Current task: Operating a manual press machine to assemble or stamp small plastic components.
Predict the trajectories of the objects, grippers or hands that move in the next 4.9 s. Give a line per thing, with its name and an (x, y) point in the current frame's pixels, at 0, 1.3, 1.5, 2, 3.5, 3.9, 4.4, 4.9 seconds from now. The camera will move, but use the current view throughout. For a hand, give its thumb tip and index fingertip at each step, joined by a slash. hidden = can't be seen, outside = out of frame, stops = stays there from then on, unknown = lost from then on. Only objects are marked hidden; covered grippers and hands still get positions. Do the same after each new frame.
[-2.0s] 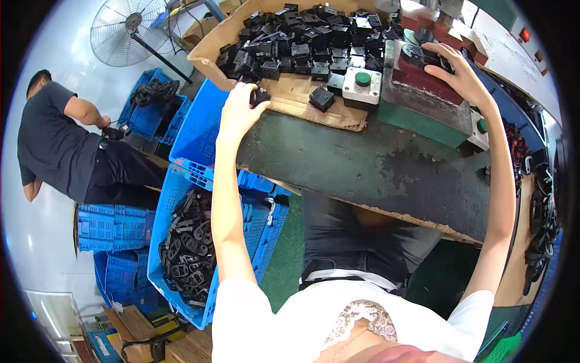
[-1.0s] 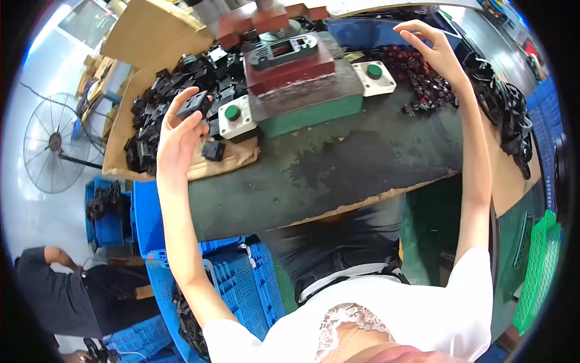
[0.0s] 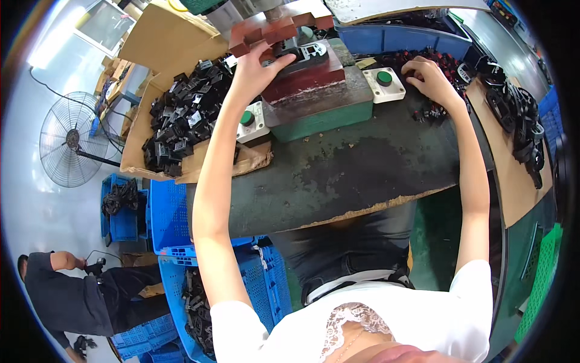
black oval plastic housing: (299, 56) (299, 56) (299, 56) (299, 56) (299, 56) (299, 58) (298, 59) (290, 77)
black square socket insert: (283, 51) (291, 55) (291, 55) (291, 55) (291, 55) (293, 56) (296, 57) (286, 79)
small red rocker switch: (408, 74) (350, 43) (320, 42) (320, 43) (318, 48) (318, 49) (318, 50) (318, 70)
left hand: (289, 58)/(277, 44) (255, 102)/(253, 90) (252, 121)/(248, 111) (256, 121)/(250, 113) (253, 121)/(251, 116) (249, 120)/(249, 118) (300, 76)/(281, 49) (294, 95)/(274, 63)
right hand: (409, 79)/(407, 73) (357, 51)/(350, 41) (323, 46)/(321, 41) (323, 47)/(319, 40) (392, 81)/(389, 71) (401, 82)/(396, 69) (494, 89)/(496, 81) (491, 101)/(491, 83)

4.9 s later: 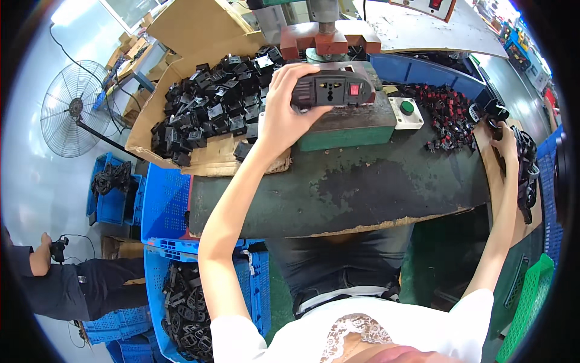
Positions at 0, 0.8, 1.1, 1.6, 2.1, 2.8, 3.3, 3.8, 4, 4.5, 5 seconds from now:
black oval plastic housing: (332, 90) (262, 140) (226, 159) (168, 204) hidden hidden hidden hidden hidden hidden hidden
black oval plastic housing: (496, 125) (395, 87) (326, 71) (338, 71) (328, 70) stops
black square socket insert: (330, 91) (263, 140) (225, 161) (167, 205) hidden hidden hidden hidden hidden hidden hidden
black square socket insert: (243, 152) (243, 152) (243, 152) (243, 152) (243, 152) (207, 127) (225, 100) (297, 67) (310, 64) (324, 63) (332, 65)
small red rocker switch: (354, 89) (289, 126) (249, 146) (173, 194) hidden hidden hidden hidden hidden hidden hidden
left hand: (327, 108)/(318, 73) (271, 161)/(246, 127) (237, 174)/(212, 147) (176, 213)/(153, 197) (247, 164)/(231, 141) (209, 138)/(203, 121) (221, 106)/(221, 90) (304, 80)/(297, 50) (320, 70)/(311, 50) (325, 74)/(318, 57) (323, 75)/(322, 61)
right hand: (493, 140)/(496, 124) (412, 80)/(400, 69) (337, 70)/(333, 53) (347, 64)/(343, 49) (328, 80)/(322, 56) (430, 83)/(425, 69) (429, 106)/(423, 93) (426, 100)/(426, 90) stops

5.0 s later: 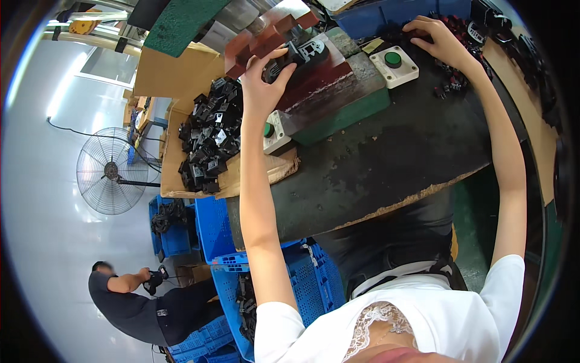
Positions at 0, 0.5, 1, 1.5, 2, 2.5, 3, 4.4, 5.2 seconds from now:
black oval plastic housing: (301, 56) (301, 56) (301, 56) (301, 56) (301, 56) (301, 56) (301, 56) (295, 73) (213, 227)
black square socket insert: (291, 54) (293, 55) (290, 60) (290, 60) (290, 60) (290, 60) (290, 60) (295, 73) (212, 227)
small red rocker switch: (408, 35) (408, 31) (395, 32) (308, 45) (307, 47) (311, 49) (311, 49) (310, 62) (213, 217)
left hand: (292, 66)/(284, 53) (293, 66)/(294, 56) (260, 113)/(254, 104) (274, 126)/(272, 125) (275, 127)/(271, 127) (281, 128)/(275, 126) (278, 132)/(273, 130) (303, 93)/(276, 66) (221, 232)/(201, 225)
right hand: (415, 37)/(406, 27) (417, 41)/(411, 30) (402, 35)/(400, 27) (319, 42)/(313, 35) (324, 39)/(319, 35) (401, 52)/(396, 46) (402, 61)/(400, 51) unknown

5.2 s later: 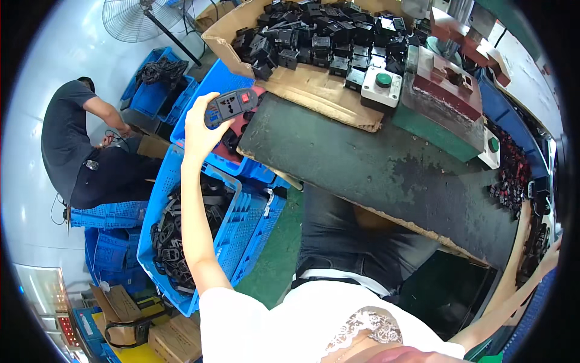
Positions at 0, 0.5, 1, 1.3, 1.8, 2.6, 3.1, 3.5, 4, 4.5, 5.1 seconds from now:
black oval plastic housing: hidden (485, 112) (449, 70) stops
black square socket insert: hidden hidden hidden hidden (313, 36) (310, 9) (373, 31) (417, 37) (449, 63) (454, 70) (451, 70)
small red rocker switch: hidden hidden hidden hidden hidden (499, 172) (506, 142) (482, 75) (466, 72) (463, 76) (464, 78)
left hand: (231, 120)/(218, 95) (225, 115)/(224, 107) (271, 81)/(276, 76) (325, 51)/(337, 41) (316, 48)/(320, 31) (310, 6)/(318, 8) (370, 28)/(372, 19) (427, 45)/(425, 33) (450, 75)/(451, 54) (448, 78)/(449, 66) (378, 88)/(384, 80)

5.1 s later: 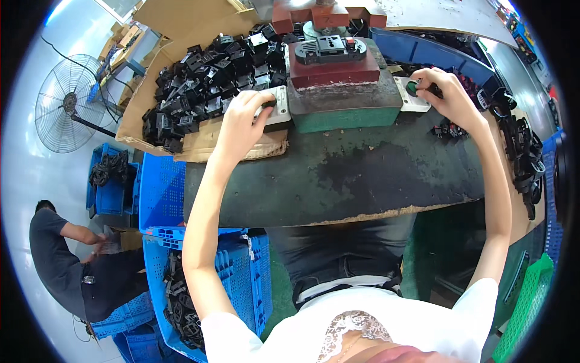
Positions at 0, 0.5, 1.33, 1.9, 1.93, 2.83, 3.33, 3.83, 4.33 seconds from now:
black oval plastic housing: (330, 51) (330, 51) (328, 46) (243, 87) (228, 93) hidden hidden hidden hidden
black oval plastic housing: hidden hidden (496, 96) (331, 53) (326, 53) (331, 50) stops
black square socket insert: (330, 45) (330, 45) (330, 45) (245, 86) (230, 92) hidden hidden hidden hidden
black square socket insert: hidden hidden hidden hidden hidden (164, 121) (166, 104) (241, 60) (320, 38)
small red rocker switch: (350, 44) (349, 44) (349, 44) (273, 79) (258, 81) hidden hidden hidden hidden
small red rocker switch: hidden hidden hidden hidden hidden hidden (462, 90) (434, 94) (430, 94)
left hand: (270, 110)/(271, 99) (271, 106)/(271, 96) (323, 62)/(306, 38) (247, 107)/(225, 69) (232, 114)/(207, 76) (197, 127)/(184, 117) (150, 104)/(164, 94) (243, 73)/(240, 57) (323, 45)/(309, 24)
right hand: (423, 90)/(415, 76) (418, 96)/(409, 74) (490, 107)/(492, 100) (335, 67)/(320, 48) (325, 64)/(308, 48) (433, 52)/(424, 39) (468, 93)/(465, 90) (440, 98)/(438, 93) (430, 97)/(433, 89)

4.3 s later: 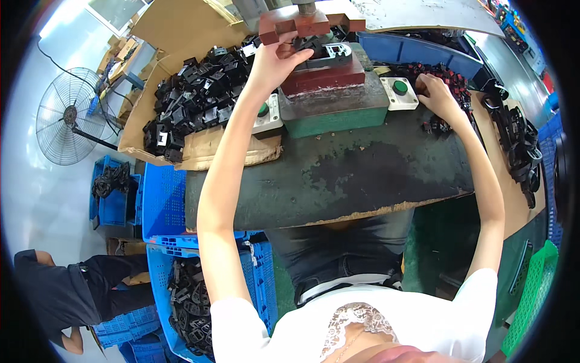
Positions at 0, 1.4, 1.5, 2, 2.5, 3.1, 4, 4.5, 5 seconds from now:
black oval plastic housing: (320, 56) (320, 56) (320, 56) (320, 56) (320, 56) (320, 56) (319, 55) (317, 50) (304, 69)
black oval plastic housing: hidden hidden hidden hidden hidden hidden hidden (506, 91) (481, 70)
black square socket insert: (307, 46) (317, 50) (320, 51) (319, 48) (317, 54) (317, 54) (320, 53) (319, 49) (303, 69)
small red rocker switch: (420, 92) (338, 41) (340, 41) (333, 47) (337, 48) (337, 49) (337, 52) (336, 45) (329, 63)
left hand: (310, 53)/(296, 33) (308, 47)/(309, 39) (313, 52)/(312, 42) (314, 63)/(311, 50) (264, 106)/(260, 104) (270, 110)/(258, 116) (320, 70)/(305, 47) (321, 68)/(307, 43) (307, 89)/(294, 54)
right hand: (420, 95)/(422, 87) (344, 44)/(338, 37) (345, 43)/(340, 36) (339, 50)/(334, 42) (405, 81)/(401, 73) (405, 94)/(403, 83) (501, 112)/(498, 111) (508, 93)/(507, 84) (478, 71)/(475, 52)

